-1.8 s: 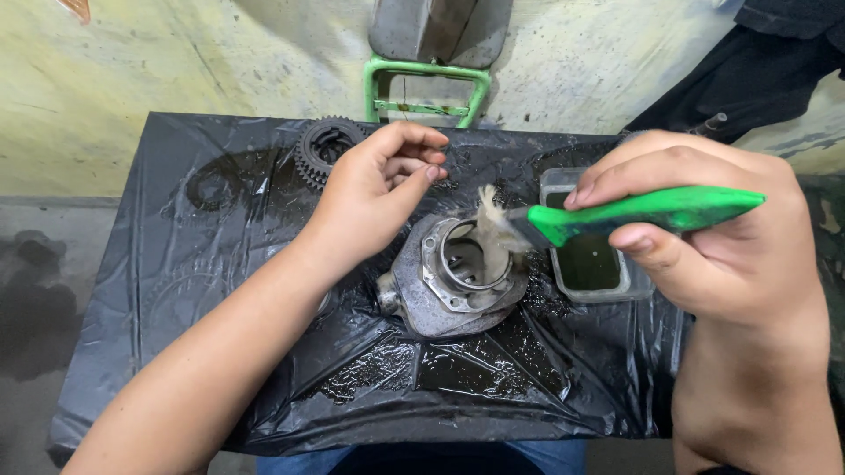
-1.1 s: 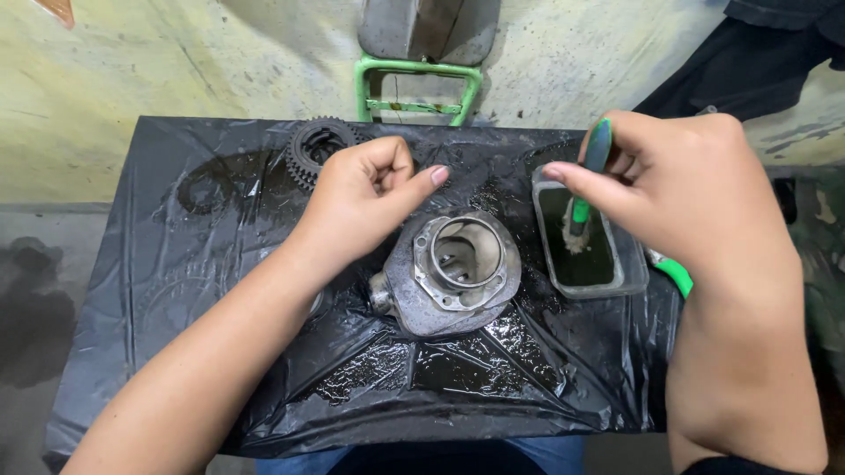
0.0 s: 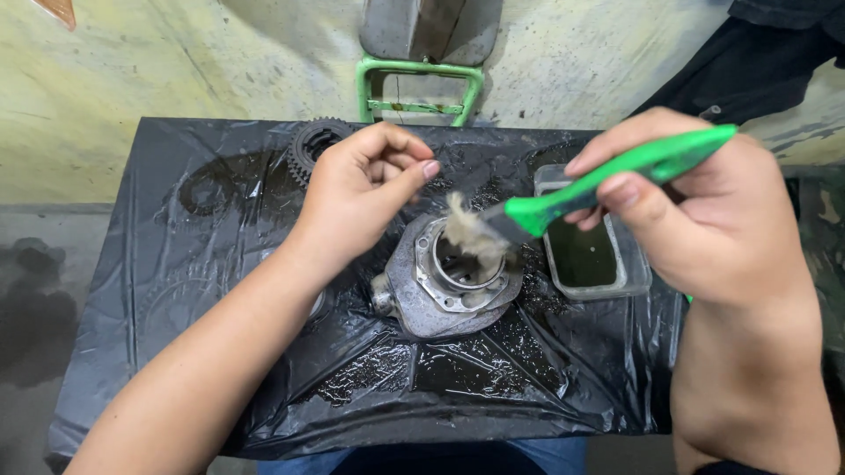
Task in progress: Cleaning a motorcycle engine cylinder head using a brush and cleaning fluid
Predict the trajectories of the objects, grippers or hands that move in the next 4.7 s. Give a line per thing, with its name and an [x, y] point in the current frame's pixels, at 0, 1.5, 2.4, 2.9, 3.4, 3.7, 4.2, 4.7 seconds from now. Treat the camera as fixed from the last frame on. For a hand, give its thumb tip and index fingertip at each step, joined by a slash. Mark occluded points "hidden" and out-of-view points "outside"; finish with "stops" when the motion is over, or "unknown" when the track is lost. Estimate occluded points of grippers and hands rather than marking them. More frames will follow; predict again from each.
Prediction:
green-handled paintbrush with soapy bristles: [581, 194] [607, 170] [590, 166] [595, 190] [658, 166] [653, 163] [676, 156] [716, 130]
left hand: [434, 169]/[427, 159] [412, 151]/[421, 140] [412, 152]/[420, 131] [414, 154]/[426, 140] [416, 154]/[426, 148] stops
right hand: [604, 179]/[577, 167] [602, 120]/[651, 150] [582, 129]/[599, 150] [574, 149]/[601, 176] [641, 103]/[682, 145] [632, 101]/[693, 150] [657, 92]/[689, 129] [707, 77]/[744, 119]

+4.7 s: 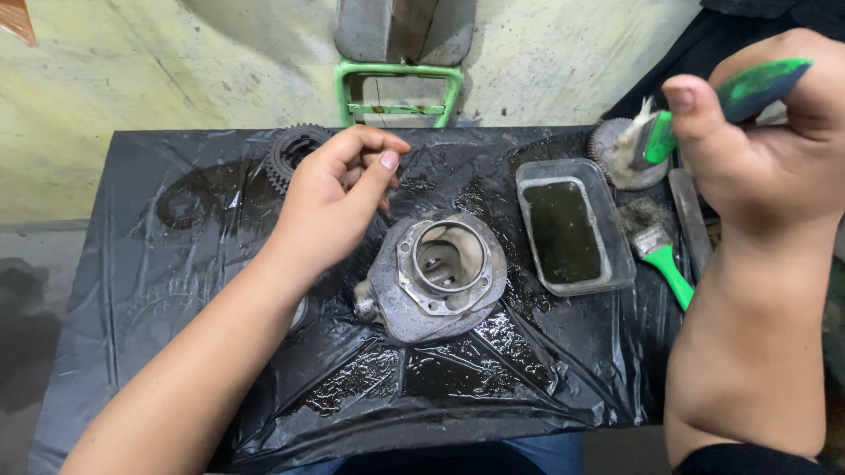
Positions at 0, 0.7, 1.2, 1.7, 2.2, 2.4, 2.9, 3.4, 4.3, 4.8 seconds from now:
green-handled paintbrush with soapy bristles: [687, 121] [617, 148] [602, 143] [553, 172] [522, 161] [524, 169] [486, 162] [437, 159] [433, 147] [447, 152]
left hand: [391, 157]/[404, 155] [392, 159]/[404, 156] [393, 159]/[403, 156] [359, 136]/[368, 128] [362, 137]/[371, 129] [361, 137]/[373, 129] [356, 137]/[369, 130] [332, 127]/[345, 115] [317, 124]/[326, 115] [317, 123]/[328, 116]
right hand: [674, 69]/[713, 109] [600, 104]/[636, 136] [592, 105]/[612, 127] [562, 160]/[545, 165] [500, 151]/[503, 170] [500, 155]/[511, 189] [464, 158]/[466, 178] [415, 146]/[426, 181] [398, 139]/[432, 156] [408, 135]/[430, 173]

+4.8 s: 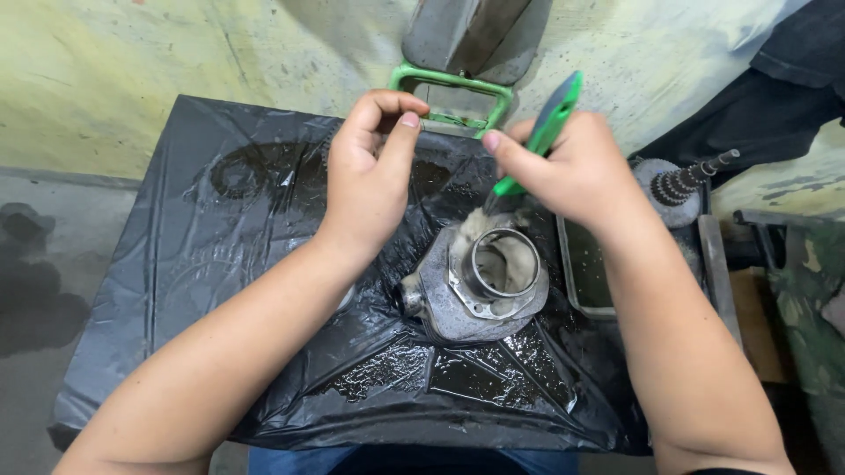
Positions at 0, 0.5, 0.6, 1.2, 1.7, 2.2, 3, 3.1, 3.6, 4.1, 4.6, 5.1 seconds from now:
green-handled paintbrush with soapy bristles: [522, 161] [514, 157] [506, 159] [461, 257] [453, 272] [458, 230] [504, 326] [486, 321] [471, 287] [471, 278] [462, 252] [478, 274]
right hand: [489, 139]/[500, 179] [495, 133]/[534, 171] [482, 138]/[489, 177] [431, 249]/[466, 270] [422, 265]/[477, 267] [441, 205]/[477, 226] [467, 320]/[510, 330] [449, 314]/[485, 332] [432, 281]/[465, 296] [435, 278]/[469, 295] [441, 229]/[468, 242] [443, 271]/[470, 286]

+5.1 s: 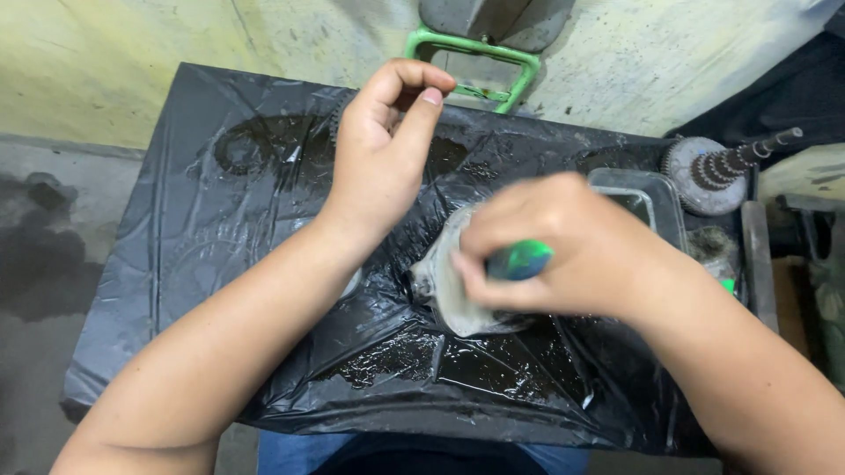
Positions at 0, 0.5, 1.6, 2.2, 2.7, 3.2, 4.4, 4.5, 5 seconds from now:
green-handled paintbrush with soapy bristles: [492, 270] [486, 305] [470, 244] [482, 235] [496, 296] [489, 276] [575, 368] [621, 378] [558, 406]
left hand: [434, 91]/[447, 85] [433, 106]/[465, 95] [429, 102]/[459, 99] [454, 99]/[468, 98] [468, 114]/[480, 115] [461, 108]/[475, 119] [459, 103]/[473, 115] stops
right hand: [454, 266]/[482, 283] [439, 307]/[486, 323] [434, 230]/[463, 250] [450, 218]/[474, 240] [456, 297]/[493, 314] [453, 265]/[487, 287] [530, 335]/[549, 346] [597, 330]/[582, 340] [556, 397]/[560, 404]

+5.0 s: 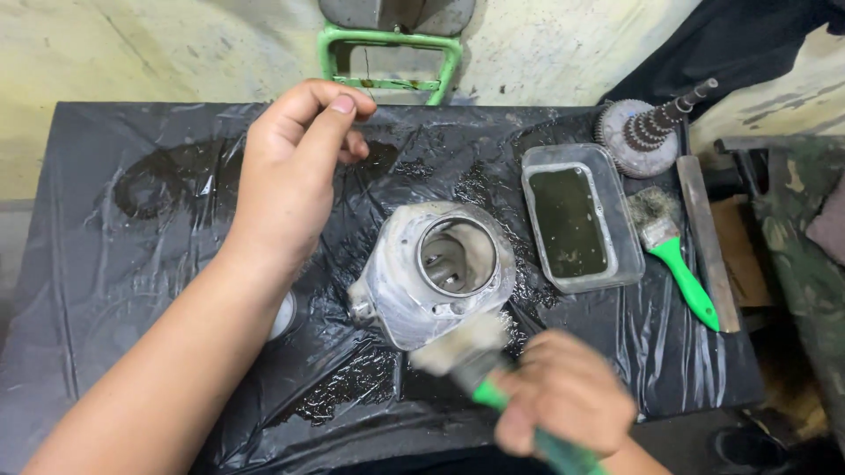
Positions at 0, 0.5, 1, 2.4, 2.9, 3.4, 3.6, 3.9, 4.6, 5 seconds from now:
green-handled paintbrush with soapy bristles: [512, 406] [561, 387] [612, 227] [540, 161] [588, 212] [585, 210] [588, 232] [586, 251] [591, 228] [598, 220]
left hand: [345, 103]/[365, 113] [339, 103]/[358, 113] [346, 106]/[366, 117] [353, 111]/[372, 124] stops
right hand: [506, 400]/[517, 402] [535, 349]/[572, 397] [585, 199]/[566, 214] [507, 147]/[491, 174] [556, 201]/[536, 220] [566, 185]/[541, 200] [571, 202]/[546, 229] [564, 234]/[540, 256] [574, 204]/[546, 228] [584, 193]/[551, 218]

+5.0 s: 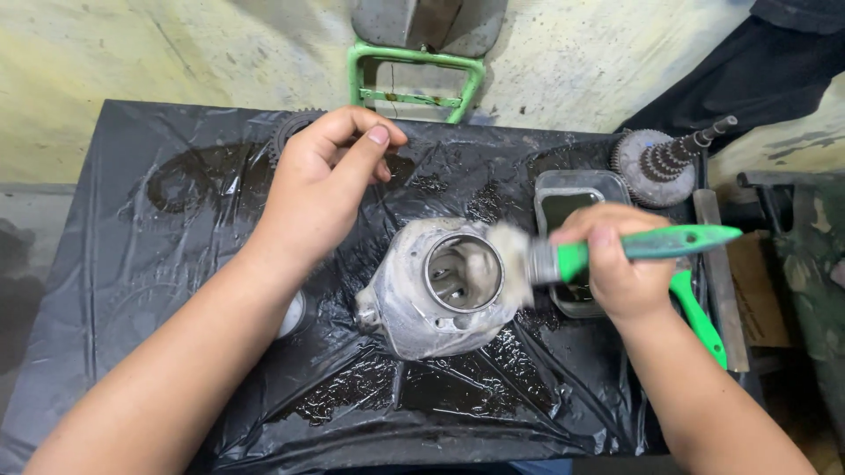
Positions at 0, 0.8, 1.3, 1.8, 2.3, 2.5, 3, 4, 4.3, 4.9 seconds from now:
green-handled paintbrush with soapy bristles: [607, 251] [607, 259] [607, 247] [609, 258] [611, 278] [611, 249] [603, 261] [568, 209] [503, 191] [502, 165]
right hand: [595, 223]/[562, 244] [587, 228]/[557, 251] [593, 219]/[564, 244] [590, 227]/[563, 248] [590, 262]/[564, 284] [598, 218]/[565, 236] [587, 237]/[563, 265] [543, 184]/[519, 190] [475, 174]/[463, 181] [478, 144]/[485, 185]

